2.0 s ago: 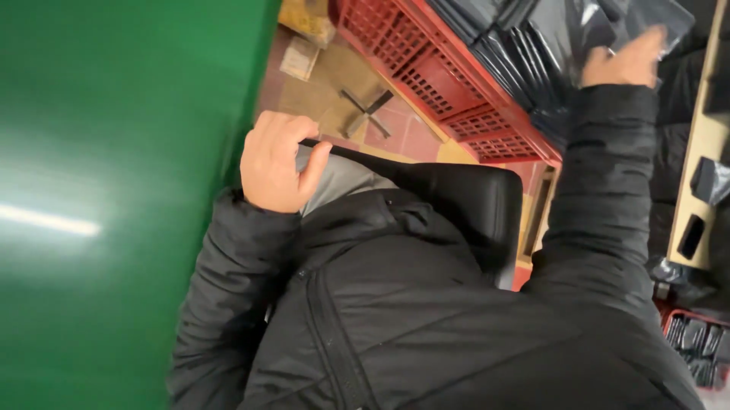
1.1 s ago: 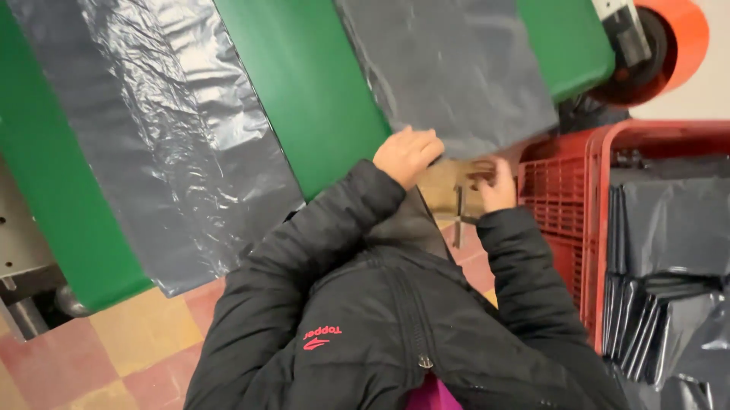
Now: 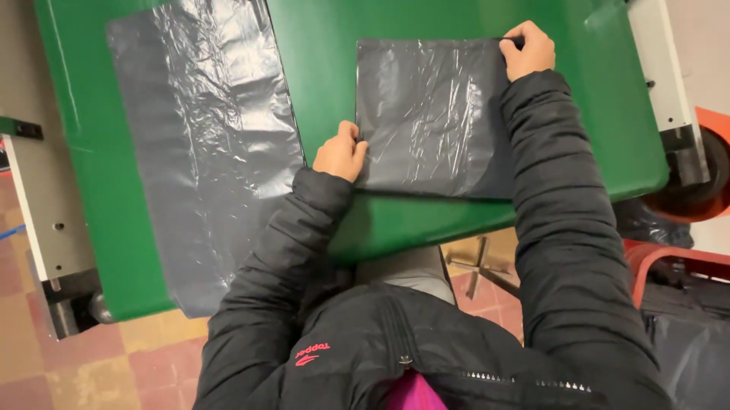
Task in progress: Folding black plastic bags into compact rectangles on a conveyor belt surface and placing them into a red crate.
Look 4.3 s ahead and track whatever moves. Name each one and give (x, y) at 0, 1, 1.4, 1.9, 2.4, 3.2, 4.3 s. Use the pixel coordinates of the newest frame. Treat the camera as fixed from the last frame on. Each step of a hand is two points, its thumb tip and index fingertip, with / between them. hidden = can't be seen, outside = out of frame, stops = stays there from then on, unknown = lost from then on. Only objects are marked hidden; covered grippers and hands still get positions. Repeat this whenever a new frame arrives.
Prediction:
black plastic bag: (433, 117) (437, 160) (440, 178) (452, 170) (444, 187) (301, 240) (301, 240)
black plastic bag: (205, 142) (205, 142) (205, 142) (205, 142) (205, 142) (172, 154) (211, 126)
left hand: (366, 145)/(356, 136) (337, 118)/(351, 111) (376, 201)/(375, 189) (416, 137)/(417, 158) (446, 157)/(432, 149) (195, 307)/(159, 283) (116, 182)/(116, 187)
right hand: (502, 45)/(510, 37) (486, 187)/(482, 181) (450, 213)/(445, 191) (462, 200)/(457, 188) (457, 174)/(474, 165) (274, 283)/(242, 259) (188, 64)/(198, 58)

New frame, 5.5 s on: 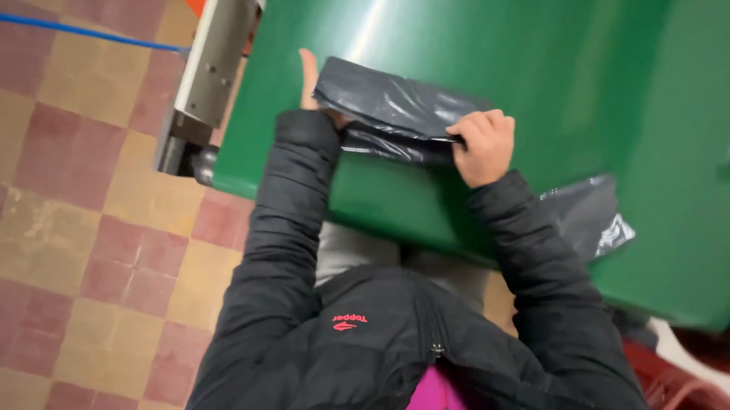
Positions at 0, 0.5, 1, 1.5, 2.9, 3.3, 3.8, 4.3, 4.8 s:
black plastic bag: (587, 216) (587, 216) (587, 216) (587, 216) (689, 309) outside outside outside hidden
black plastic bag: (397, 110) (392, 149) (389, 171) (413, 171) (658, 280) (682, 403) outside outside hidden
black plastic bag: hidden hidden hidden hidden hidden hidden hidden (552, 179) (496, 225)
left hand: (301, 53)/(358, 65) (335, 177)/(336, 157) (357, 129)/(356, 168) (395, 152)/(373, 144) (645, 266)/(661, 255) outside (701, 401)/(725, 398) (615, 349)/(641, 340) (535, 323)/(557, 313)
right hand: (460, 136)/(454, 131) (422, 191)/(416, 180) (383, 227)/(382, 212) (422, 203)/(425, 185) (669, 292)/outside outside outside outside outside

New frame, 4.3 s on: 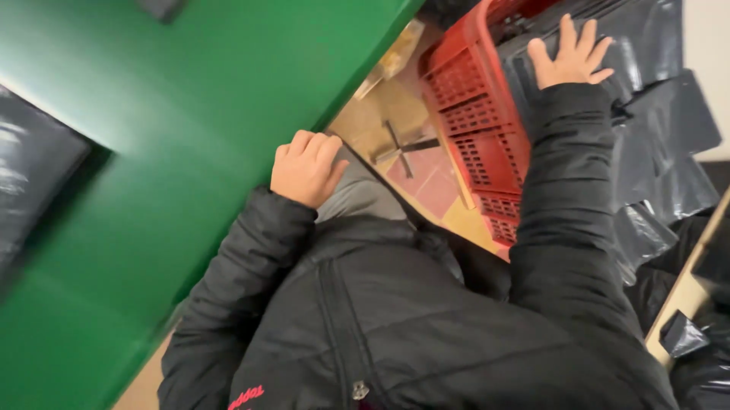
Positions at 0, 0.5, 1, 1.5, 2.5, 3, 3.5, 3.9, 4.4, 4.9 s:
black plastic bag: (32, 171) (87, 246) (46, 163) (1, 152) outside outside (17, 125) (15, 154) (62, 141) (77, 124)
left hand: (345, 168)/(341, 146) (273, 230)/(267, 209) (170, 279)/(151, 264) (87, 310)/(62, 294) outside (6, 107)/outside outside outside (2, 209)/(13, 212) outside
right hand: (531, 50)/(568, 19) (509, 45)/(517, 18) (247, 199)/(198, 198) (207, 167)/(180, 158) outside outside (23, 112)/outside (66, 140)/(45, 148) (94, 215)/(71, 214) (106, 151)/(84, 144)

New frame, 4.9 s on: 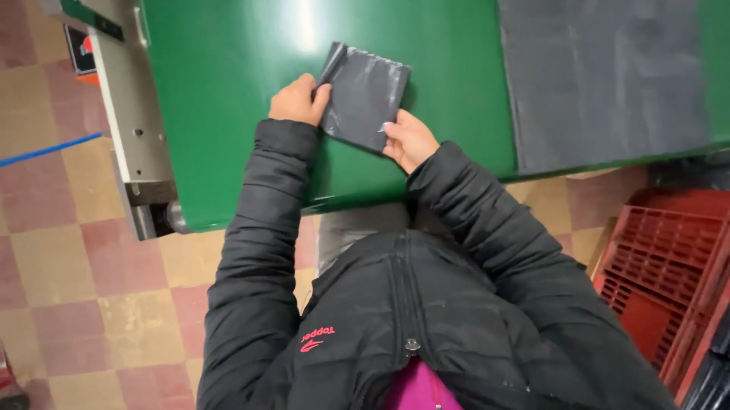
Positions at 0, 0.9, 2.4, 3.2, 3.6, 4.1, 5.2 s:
black plastic bag: (363, 97) (331, 117) (331, 117) (331, 117) (331, 117) (331, 117) (330, 107)
black plastic bag: (605, 80) (624, 36) outside (566, 25) (573, 41) (577, 60) (318, 110)
left hand: (326, 90)/(309, 98) (564, 148)/(575, 129) (535, 27)/(528, 6) (499, 63)/(489, 25) (500, 103)/(500, 99) (533, 32)/(518, 61) (300, 95)/(271, 90)
right hand: (389, 131)/(379, 119) (593, 167)/(598, 158) outside (608, 63)/(604, 54) (540, 109)/(537, 78) (596, 88)/(585, 86) (333, 121)/(343, 95)

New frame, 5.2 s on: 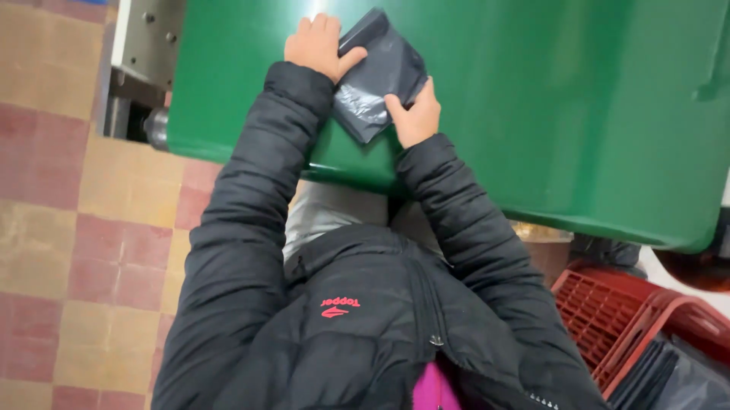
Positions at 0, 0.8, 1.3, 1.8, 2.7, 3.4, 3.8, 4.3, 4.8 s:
black plastic bag: (376, 77) (621, 303) hidden hidden hidden hidden hidden hidden hidden
black plastic bag: (380, 75) (661, 320) hidden hidden hidden hidden hidden hidden hidden
black plastic bag: hidden hidden outside outside (570, 135) (549, 105) (542, 100) (539, 134) (546, 144)
left hand: (362, 49)/(334, 28) (602, 270)/(646, 265) (578, 251)/(570, 245) (543, 252)/(569, 230) (523, 73)/(518, 88) (502, 69)/(488, 63) (567, 136)/(578, 116) (479, 56)/(478, 69) (485, 164)/(484, 159)
right hand: (389, 95)/(410, 72) (688, 362)/(700, 366) unknown

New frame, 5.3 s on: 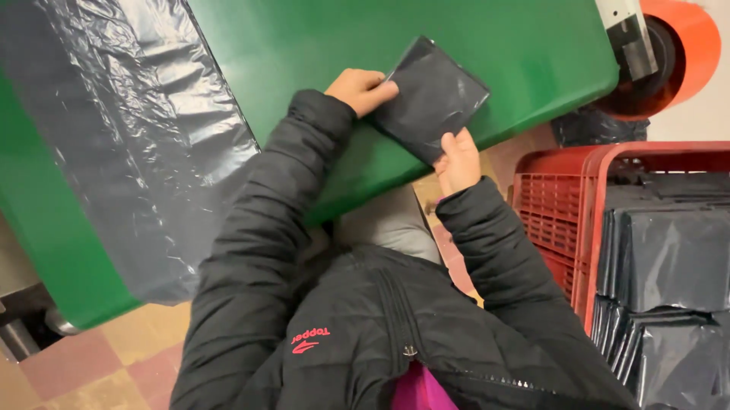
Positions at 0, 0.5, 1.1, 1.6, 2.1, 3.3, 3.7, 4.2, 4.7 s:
black plastic bag: (431, 100) (433, 85) (379, 114) stops
black plastic bag: (131, 131) (131, 131) (178, 176) (172, 159) (167, 125) (167, 135) (167, 157) (191, 169) (199, 146)
left hand: (386, 74)/(376, 97) (395, 81)/(379, 65) (142, 293)/(136, 302) (110, 288)/(111, 279) outside outside/(46, 128) (81, 247)/(27, 229) (120, 242)/(128, 237) (118, 164)/(96, 170)
right hand: (444, 134)/(439, 118) (398, 102)/(400, 91) (304, 211)/(284, 165) (237, 234)/(202, 230) (210, 110)/(201, 97) (138, 130)/(115, 126) (188, 175)/(173, 176) (182, 253)/(152, 251) (201, 179)/(187, 169)

